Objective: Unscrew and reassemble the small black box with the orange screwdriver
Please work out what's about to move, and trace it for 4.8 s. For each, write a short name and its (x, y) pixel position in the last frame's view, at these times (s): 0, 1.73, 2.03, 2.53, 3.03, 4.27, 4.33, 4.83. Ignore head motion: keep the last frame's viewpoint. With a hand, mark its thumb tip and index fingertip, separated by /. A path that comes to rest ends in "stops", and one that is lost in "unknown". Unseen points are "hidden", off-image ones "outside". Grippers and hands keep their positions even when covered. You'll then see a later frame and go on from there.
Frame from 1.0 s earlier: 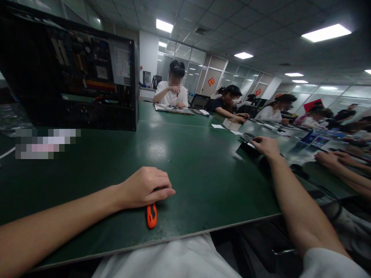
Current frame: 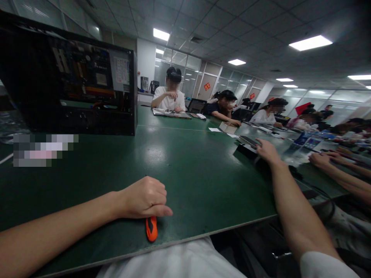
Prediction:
orange and black screwdriver: (151, 226) hidden (187, 145) (187, 145) (187, 145) (177, 152) (177, 154) (177, 156)
left hand: (173, 213)/(152, 214) (173, 186)/(175, 177) (174, 186)/(175, 173) (174, 187)/(174, 173) (175, 187)/(175, 172) (165, 188)/(168, 176) stops

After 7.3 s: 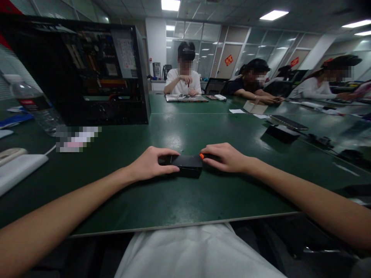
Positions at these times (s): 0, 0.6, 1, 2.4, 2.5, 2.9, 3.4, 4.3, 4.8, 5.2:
orange and black screwdriver: (203, 156) (210, 155) hidden (217, 157) stops
small black box with circuit board: (185, 169) (190, 168) (191, 168) (178, 168) (177, 168) (180, 171) (309, 142) (312, 151) stops
flat black box lid: (186, 161) (189, 161) (190, 160) (175, 150) (175, 151) (176, 152) (182, 158) (187, 162) (194, 158) (195, 158)
left hand: (179, 170)/(180, 158) (183, 172)/(184, 159) (184, 172)/(184, 159) (172, 148)/(173, 147) (172, 149)/(174, 148) (172, 148)/(173, 147) (178, 152)/(181, 152) (184, 161)/(182, 159) (182, 160)/(182, 157) (181, 155)/(184, 151)
right hand: (205, 161)/(200, 157) (204, 160)/(199, 158) (205, 159)/(193, 153) (179, 180)/(175, 159) (177, 181)/(174, 159) (181, 181)/(178, 163) (296, 140)/(306, 136) (188, 160)/(193, 165) (194, 157)/(186, 158) (197, 152)/(187, 158)

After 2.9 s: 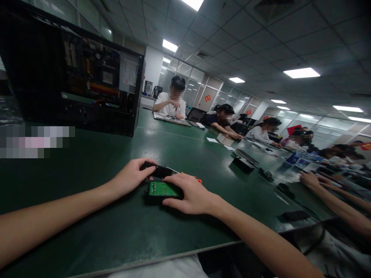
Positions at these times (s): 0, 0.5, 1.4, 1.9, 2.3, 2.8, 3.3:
small black box with circuit board: (165, 193) (262, 176) (265, 184) stops
flat black box lid: (161, 172) (167, 180) (172, 184) (178, 180) (180, 180) (211, 153) (269, 179)
left hand: (158, 168)/(158, 166) (164, 173)/(165, 172) (169, 183)/(167, 180) (167, 181)/(166, 178) (167, 176)/(169, 172) (168, 177)/(166, 179) (168, 179)/(166, 185)
right hand: (163, 205)/(161, 184) (254, 173)/(260, 171) (174, 182)/(176, 188) (180, 180)/(171, 179) (183, 175)/(171, 179) (214, 159)/(208, 152) (268, 180)/(268, 180)

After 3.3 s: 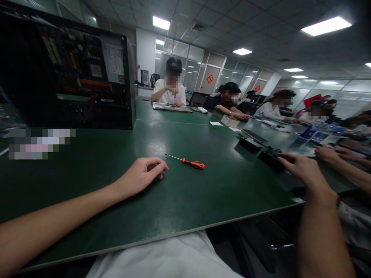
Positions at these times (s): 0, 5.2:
right hand: (277, 158)/(277, 157) (182, 191)/(174, 162)

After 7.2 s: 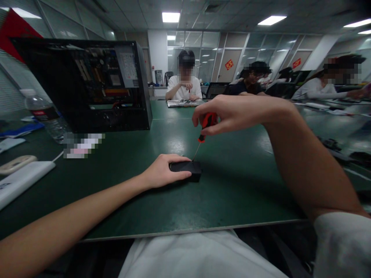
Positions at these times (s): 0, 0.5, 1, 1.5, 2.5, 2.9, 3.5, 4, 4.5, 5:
orange and black screwdriver: (205, 130) (196, 132) (190, 138) (189, 138) (189, 141) (190, 140) (217, 138) (216, 137) (200, 149) (197, 152)
left hand: (192, 175)/(192, 164) (180, 177)/(182, 164) (180, 177)/(182, 164) (180, 176)/(183, 164) (184, 170)/(188, 172) (185, 169)/(188, 172) (184, 172)/(185, 160) (184, 169)/(185, 162) (187, 174)/(185, 162) (189, 177)/(190, 158)
right hand: (203, 135)/(197, 130) (195, 139)/(187, 134) (190, 143)/(184, 140) (190, 143)/(182, 140) (186, 144)/(179, 142) (187, 148)/(179, 132) (213, 124)/(217, 131) (213, 124)/(216, 130) (194, 136)/(200, 143) (194, 138)/(193, 142)

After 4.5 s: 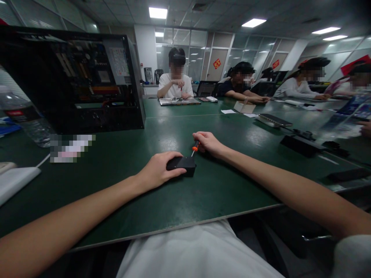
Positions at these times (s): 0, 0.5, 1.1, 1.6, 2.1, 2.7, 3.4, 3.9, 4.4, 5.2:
orange and black screwdriver: (197, 146) (194, 149) (197, 138) (199, 137) (192, 144) (196, 141) (191, 148) (195, 142) (185, 149) (182, 148)
small black box with circuit board: (181, 168) (186, 167) (188, 166) (189, 167) (187, 164) (186, 164) (182, 163) (180, 165) (180, 165) (182, 169)
flat black box lid: (181, 162) (186, 160) (189, 159) (189, 159) (187, 158) (186, 157) (182, 156) (165, 146) (160, 151) (158, 149)
left hand: (186, 171)/(183, 159) (189, 173)/(188, 155) (184, 170)/(182, 158) (186, 170)/(185, 158) (185, 166)/(184, 156) (184, 165)/(182, 154) (181, 163)/(179, 152) (162, 140)/(162, 153) (156, 150)/(155, 148) (153, 145)/(154, 146)
right hand: (190, 133)/(196, 140) (190, 135)/(189, 140) (198, 130)/(196, 130) (200, 127)/(198, 127) (191, 136)/(192, 137) (195, 132)/(200, 133) (187, 141)/(192, 143) (191, 134)/(195, 137) (189, 152)/(188, 153) (184, 175)/(177, 159)

